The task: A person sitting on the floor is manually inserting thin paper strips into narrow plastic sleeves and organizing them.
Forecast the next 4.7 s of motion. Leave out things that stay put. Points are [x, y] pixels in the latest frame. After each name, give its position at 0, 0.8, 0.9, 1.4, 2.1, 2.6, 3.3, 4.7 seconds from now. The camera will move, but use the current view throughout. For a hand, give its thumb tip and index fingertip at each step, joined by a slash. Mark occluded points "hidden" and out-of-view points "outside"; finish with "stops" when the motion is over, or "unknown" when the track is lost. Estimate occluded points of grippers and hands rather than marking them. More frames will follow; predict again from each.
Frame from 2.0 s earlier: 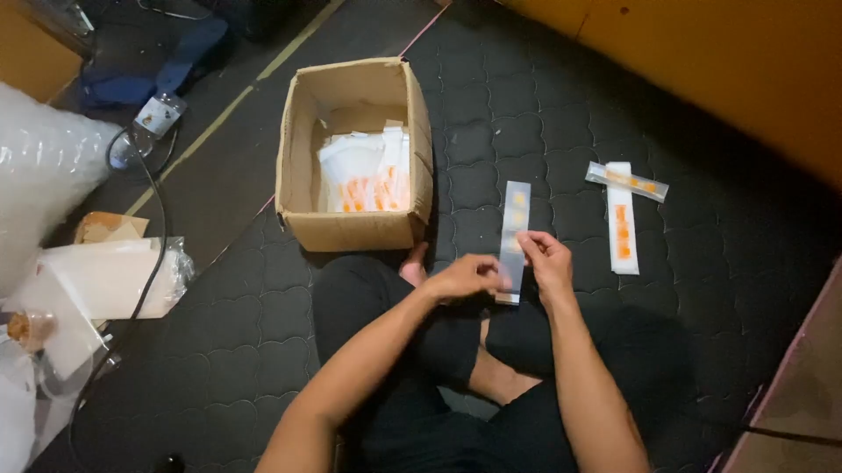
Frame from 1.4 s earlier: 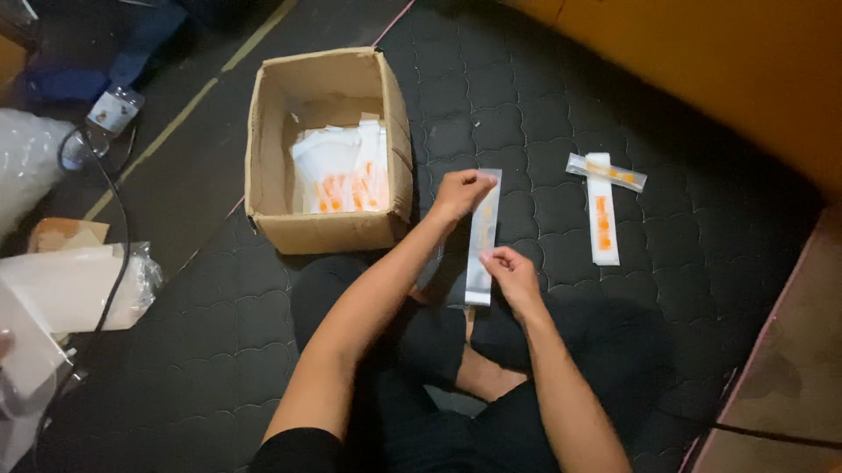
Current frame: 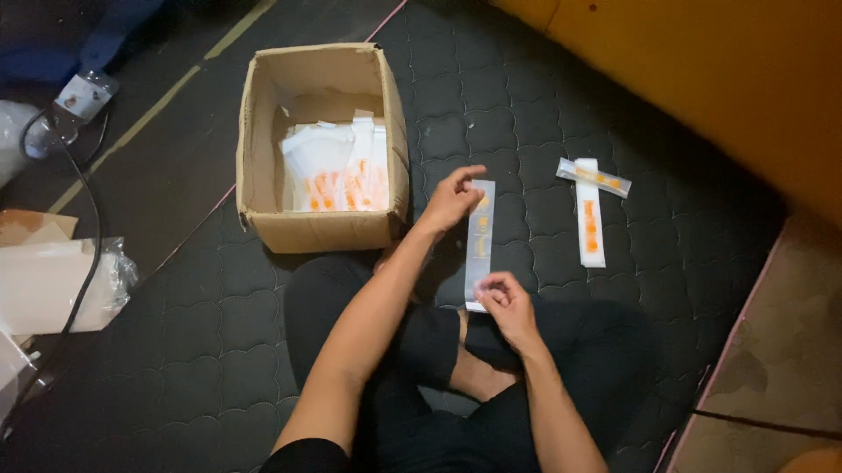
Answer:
clear plastic sleeve with orange print: [480, 244] [482, 241] [489, 239] [504, 217] [492, 221] [487, 220] stops
left hand: [480, 193]/[484, 169] [465, 205]/[483, 192] [467, 212]/[482, 200] [489, 283]/[489, 282] [489, 273]/[487, 284] [491, 279]/[489, 290] [492, 282]/[493, 290] [483, 172]/[482, 175]
right hand: [477, 295]/[483, 279] [490, 290]/[487, 286] [509, 275]/[504, 271] [511, 171]/[543, 144] [495, 193]/[503, 166] [488, 188]/[490, 186] [488, 188]/[477, 188] [489, 266]/[479, 261]

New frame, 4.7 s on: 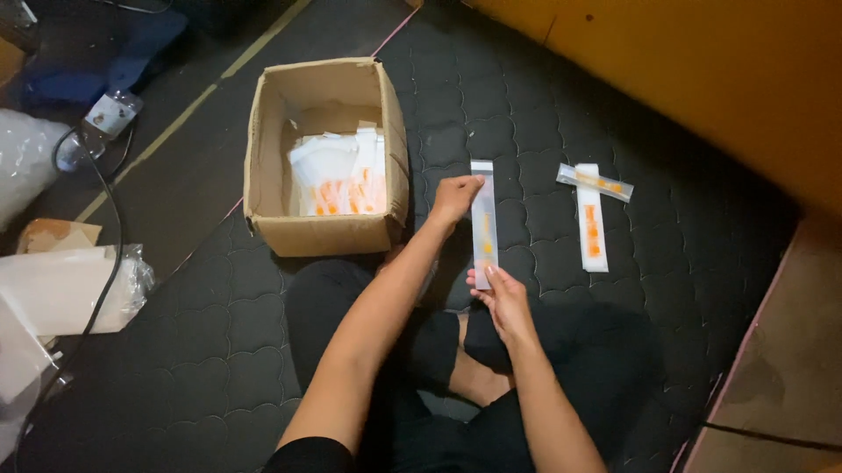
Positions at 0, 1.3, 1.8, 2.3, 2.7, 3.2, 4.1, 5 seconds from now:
clear plastic sleeve with orange print: [484, 225] [477, 240] [484, 243] [549, 225] [587, 206] stops
narrow plastic packet with orange print: [595, 183] [595, 183] [593, 179] [590, 172] [618, 160] [597, 161] [594, 174] [594, 174]
left hand: [483, 178]/[483, 181] [469, 225]/[471, 222] [472, 227]/[476, 228] [537, 210]/[536, 215] [581, 191]/[579, 194] [571, 195]/[567, 193] [416, 145]/[419, 150] [339, 176]/[321, 167]
right hand: [488, 269]/[480, 265] [544, 250]/[565, 225] [603, 199]/[609, 177] [601, 187]/[602, 173] [624, 179]/[631, 167] [609, 175]/[610, 162] [490, 156]/[491, 138] [351, 185]/[356, 186]

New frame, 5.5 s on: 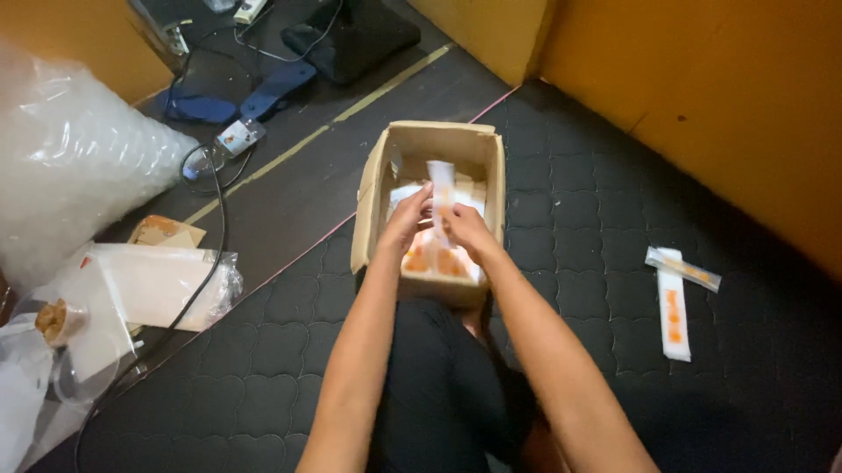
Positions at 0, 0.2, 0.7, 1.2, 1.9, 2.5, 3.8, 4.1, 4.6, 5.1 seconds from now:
clear plastic sleeve with orange print: [443, 210] [457, 207] [560, 301] [572, 314] [585, 315] [572, 301] [582, 304] [598, 322] [580, 319] [570, 317]
left hand: [431, 183]/[437, 190] [459, 189]/[464, 196] [566, 289]/[558, 299] [535, 299]/[536, 300] [543, 305]/[548, 307] [530, 292]/[529, 294] [548, 310]/[547, 311] [575, 366]/[576, 368] [580, 283]/[580, 283] [578, 267]/[572, 270]
right hand: [442, 212]/[443, 221] [457, 220]/[452, 233] [558, 308]/[564, 302] [616, 326]/[618, 315] [574, 307]/[577, 312] [619, 304]/[616, 309] [618, 302]/[617, 304] [614, 282]/[605, 279] [579, 294]/[571, 294] [563, 346]/[547, 348]

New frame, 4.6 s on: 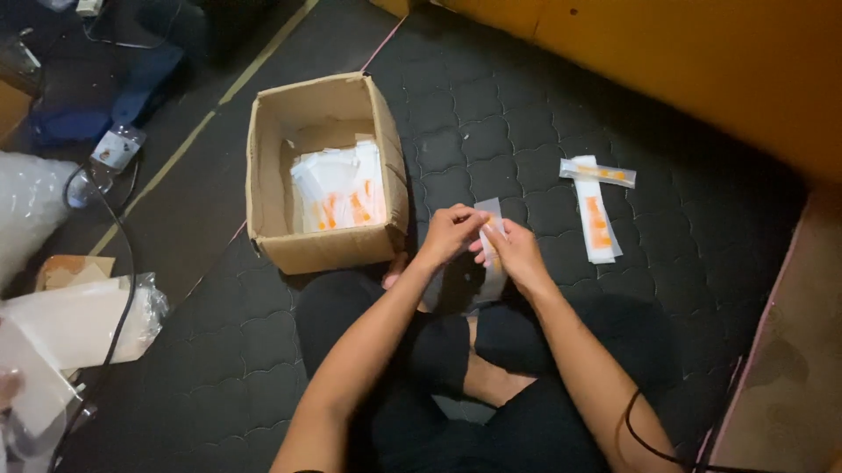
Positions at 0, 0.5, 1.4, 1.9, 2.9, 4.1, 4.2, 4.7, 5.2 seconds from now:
clear plastic sleeve with orange print: [492, 250] [484, 250] [468, 252] [470, 255] [487, 230] [533, 246] [546, 263] [511, 229] [504, 228]
left hand: [486, 214]/[488, 214] [482, 198]/[479, 203] [467, 197]/[464, 202] [474, 201]/[471, 208] [441, 220]/[437, 221] [465, 240]/[464, 239] [477, 249]/[475, 247] [449, 231]/[448, 230] [444, 230]/[444, 229]
right hand: [484, 226]/[480, 227] [480, 279]/[469, 285] [459, 306]/[455, 307] [460, 310]/[457, 310] [533, 249]/[528, 250] [488, 254]/[492, 254] [480, 250]/[479, 258] [541, 226]/[540, 234] [545, 224]/[546, 229]

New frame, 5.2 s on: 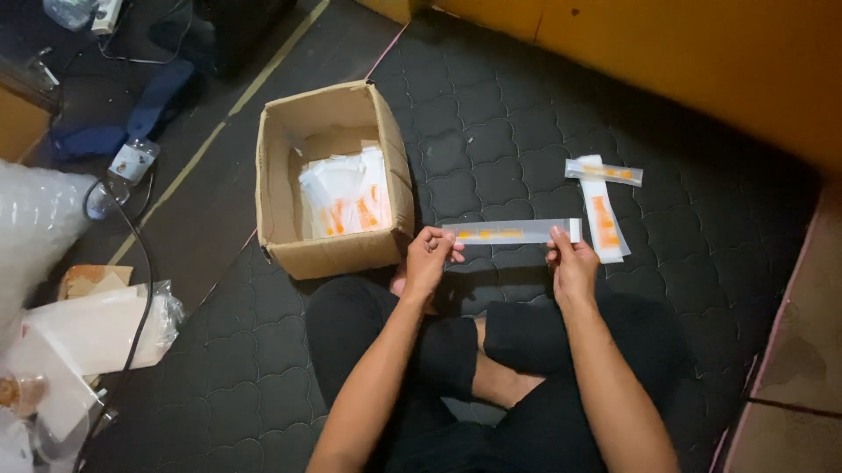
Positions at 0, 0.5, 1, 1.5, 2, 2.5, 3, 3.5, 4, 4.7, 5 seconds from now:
clear plastic sleeve with orange print: [512, 233] [514, 234] [528, 233] [507, 248] [493, 231] [485, 237] [484, 237] [483, 238] [481, 223] [498, 238] [497, 237]
left hand: [451, 235]/[451, 235] [452, 237]/[451, 237] [478, 274]/[481, 270] [493, 228]/[492, 225] [491, 186]/[490, 189] [488, 193]/[487, 200] [490, 194]/[489, 197] [487, 194]/[488, 196] [472, 181]/[472, 189] [449, 239]/[447, 242] [445, 239]/[445, 240]
right hand: [552, 228]/[554, 233] [530, 237]/[535, 239] [540, 223]/[539, 224] [508, 232]/[502, 229] [489, 259]/[482, 260] [477, 288]/[474, 296] [479, 291]/[477, 300] [475, 288]/[474, 299] [499, 275]/[493, 277] [553, 236]/[553, 238] [550, 235]/[551, 238]

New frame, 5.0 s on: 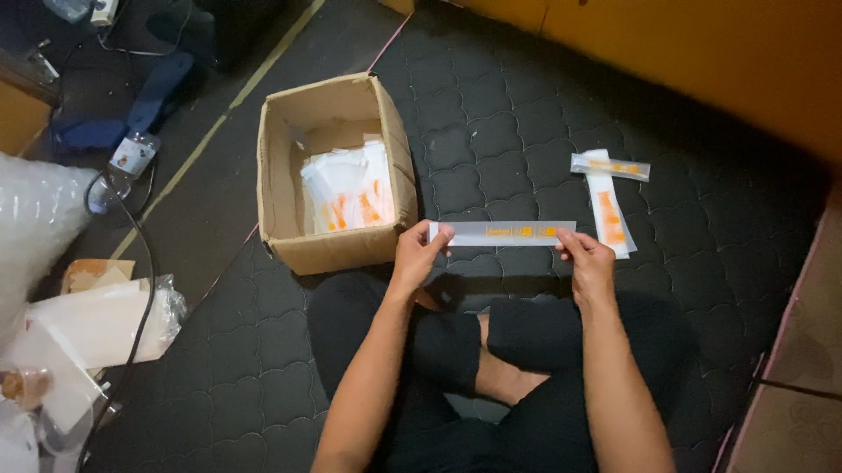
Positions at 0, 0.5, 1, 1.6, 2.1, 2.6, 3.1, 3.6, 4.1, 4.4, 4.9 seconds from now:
clear plastic sleeve with orange print: [504, 233] [503, 234] [503, 235] [502, 235] [506, 245] [506, 242] [503, 240] [505, 241] [505, 240] [520, 242] [517, 242]
left hand: [450, 234]/[451, 236] [452, 236]/[455, 236] [453, 237]/[454, 236] [451, 236]/[452, 237] [450, 253]/[452, 254] [433, 251]/[452, 229] [447, 239]/[438, 214] [448, 238]/[445, 232] [451, 238]/[449, 230] [466, 238]/[465, 232] [460, 239]/[459, 232]
right hand: [558, 231]/[559, 234] [560, 228]/[558, 231] [559, 229]/[558, 232] [557, 229]/[558, 235] [567, 240]/[567, 238] [581, 236]/[573, 231] [558, 243]/[574, 217] [557, 241]/[566, 234] [558, 242]/[567, 235] [504, 248]/[507, 251] [569, 235]/[575, 241]

